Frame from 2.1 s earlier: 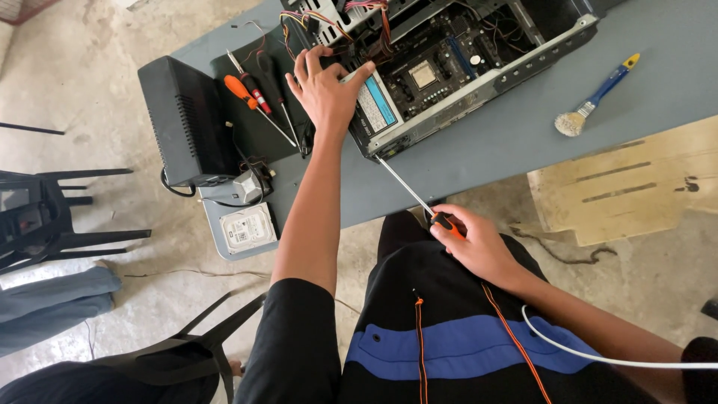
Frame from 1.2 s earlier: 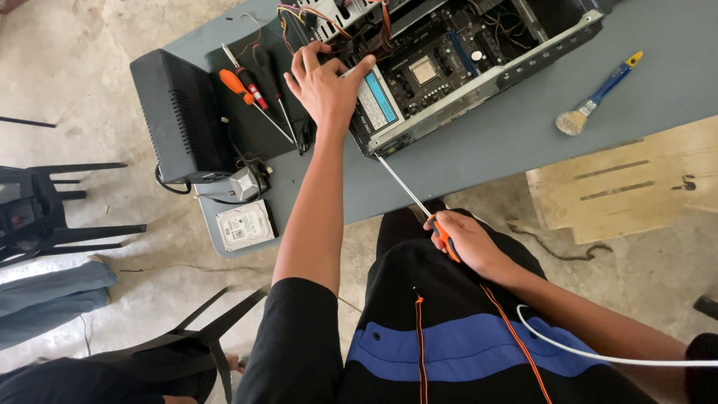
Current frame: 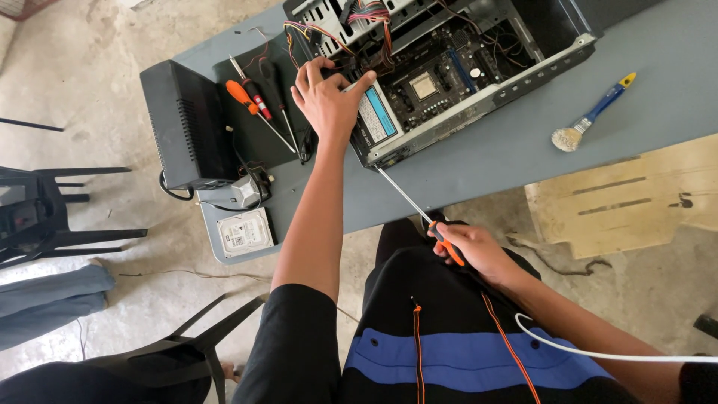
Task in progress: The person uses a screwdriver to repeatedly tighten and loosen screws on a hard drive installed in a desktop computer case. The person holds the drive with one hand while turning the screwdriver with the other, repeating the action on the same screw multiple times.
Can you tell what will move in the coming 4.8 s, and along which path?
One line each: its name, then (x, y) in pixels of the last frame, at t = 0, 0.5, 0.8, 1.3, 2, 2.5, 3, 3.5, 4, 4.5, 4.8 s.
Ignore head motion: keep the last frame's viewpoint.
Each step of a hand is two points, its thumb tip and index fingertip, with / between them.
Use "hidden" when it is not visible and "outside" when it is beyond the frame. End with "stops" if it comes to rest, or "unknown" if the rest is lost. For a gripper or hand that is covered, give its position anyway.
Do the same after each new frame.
right hand: (440, 227)/(427, 236) (443, 219)/(427, 240) (434, 231)/(438, 241) (440, 227)/(427, 240) (427, 235)/(431, 237) (438, 224)/(424, 234) (432, 232)/(438, 235) (428, 236)/(433, 238) (435, 220)/(418, 245) (429, 232)/(431, 238) (439, 219)/(424, 241)

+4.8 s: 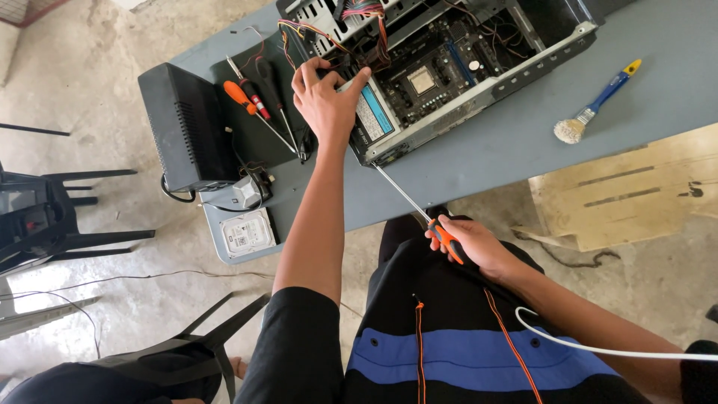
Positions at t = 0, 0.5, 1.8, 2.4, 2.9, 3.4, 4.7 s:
right hand: (441, 215)/(426, 237) (440, 214)/(426, 238) (438, 222)/(428, 233) (440, 212)/(427, 235) (439, 213)/(428, 237) (437, 216)/(426, 234) (441, 224)/(444, 230)

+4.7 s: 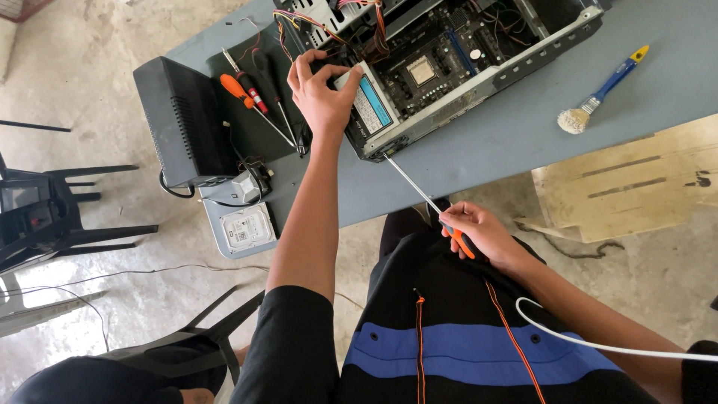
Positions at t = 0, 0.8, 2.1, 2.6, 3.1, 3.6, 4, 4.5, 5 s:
long screwdriver with orange and black handle: (441, 213) (484, 221) (477, 225) (479, 226) (482, 219) (480, 220) (478, 221) (483, 214) (474, 216)
small screw: hidden hidden (404, 195) (409, 194) (407, 194) (407, 192) (408, 189) (406, 189) (408, 172)
left hand: (359, 70)/(351, 78) (306, 231)/(295, 218) (400, 198)/(398, 196) (406, 193)/(403, 192) (404, 188)/(402, 193) (402, 185)/(401, 187) (404, 185)/(402, 187) (403, 182)/(404, 188) (427, 191)/(419, 183)
right hand: (441, 217)/(444, 223) (486, 235)/(491, 220) (482, 236)/(481, 221) (483, 236)/(483, 219) (489, 231)/(489, 211) (486, 233)/(485, 214) (483, 235)/(485, 216) (490, 226)/(490, 207) (480, 230)/(479, 215)

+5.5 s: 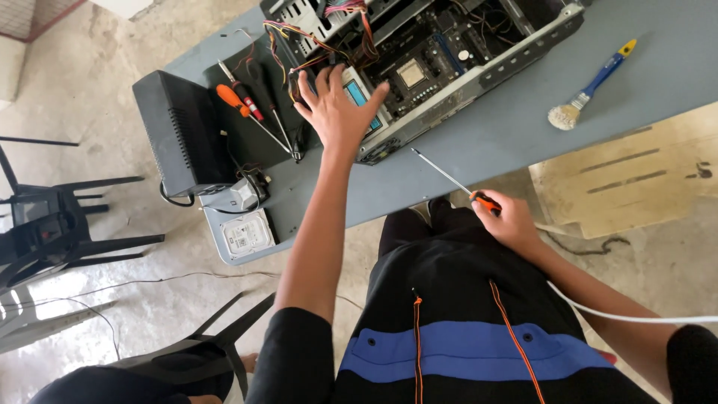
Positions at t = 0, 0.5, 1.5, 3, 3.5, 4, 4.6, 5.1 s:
long screwdriver with orange and black handle: (469, 193) (463, 191) (461, 190) (453, 197) stops
left hand: (385, 86)/(343, 67) (374, 92)/(343, 72) stops
right hand: (478, 204)/(476, 195) (468, 201)/(470, 189) (468, 200)/(467, 192) (466, 194)/(455, 211) (463, 195)/(456, 217) (465, 196)/(455, 217) (451, 205)/(466, 209) (452, 202)/(459, 215)

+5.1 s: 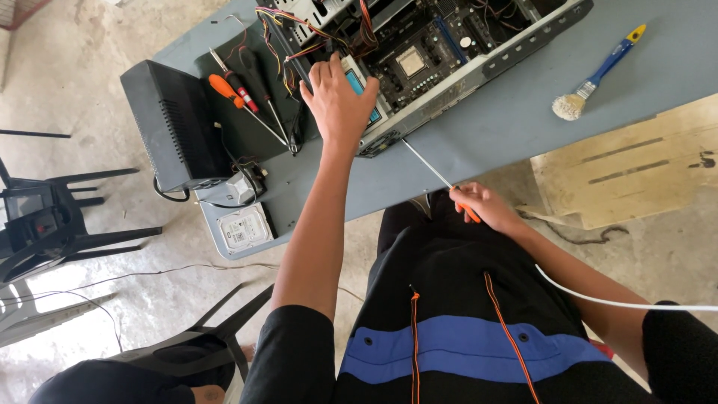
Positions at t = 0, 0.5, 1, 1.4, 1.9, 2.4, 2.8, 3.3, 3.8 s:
long screwdriver with orange and black handle: (451, 187) (451, 185) (452, 186) (452, 187) (452, 187) (453, 188) (451, 189) (491, 186) (491, 198)
left hand: (368, 79)/(335, 56) (368, 79)/(334, 54) (369, 78)/(333, 54) (370, 78)/(336, 55) (372, 81)/(338, 57) (372, 82)/(338, 60) (371, 84)/(339, 63) (304, 151)/(305, 143) (286, 184)/(278, 185)
right hand: (450, 192)/(457, 205) (452, 199)/(456, 195) (452, 199)/(456, 197) (454, 192)/(463, 213) (453, 199)/(456, 209) (453, 195)/(460, 209) (455, 193)/(452, 208) (496, 197)/(497, 197) (495, 208)/(499, 213)

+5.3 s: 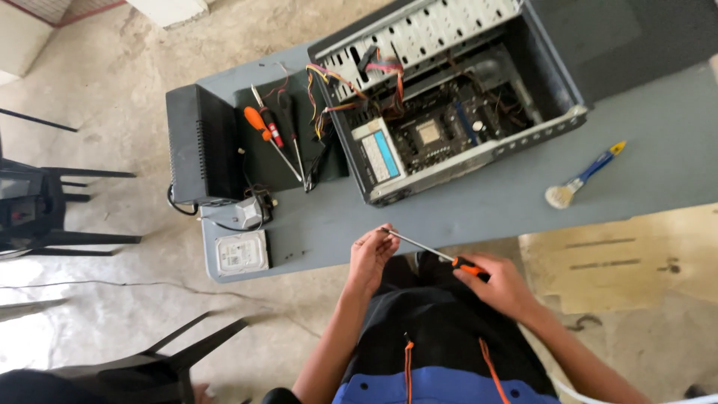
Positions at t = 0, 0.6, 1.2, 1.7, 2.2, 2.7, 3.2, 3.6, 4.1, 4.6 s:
long screwdriver with orange and black handle: (452, 260) (465, 258) (469, 259) (464, 261) (438, 256) (417, 250) (417, 252) (417, 250) (415, 248) (415, 243)
small screw: (385, 229) (402, 217) (410, 218) (410, 217) (398, 211) (383, 209) (380, 208) (378, 204) (377, 201) hidden
left hand: (388, 232)/(390, 228) (396, 217)/(398, 211) (402, 213)/(406, 210) (403, 214)/(406, 211) (394, 209)/(394, 207) (380, 207)/(378, 207) (377, 206)/(375, 207) (376, 204)/(375, 205) (340, 178)/(333, 182) (390, 138)/(380, 111)
right hand: (455, 273)/(458, 257) (468, 270)/(467, 259) (473, 271)/(471, 262) (464, 271)/(466, 264) (441, 265)/(441, 271) (420, 259)/(425, 264) (420, 259)/(425, 263) (418, 257)/(422, 261) (415, 255)/(419, 259) (415, 253)/(420, 253)

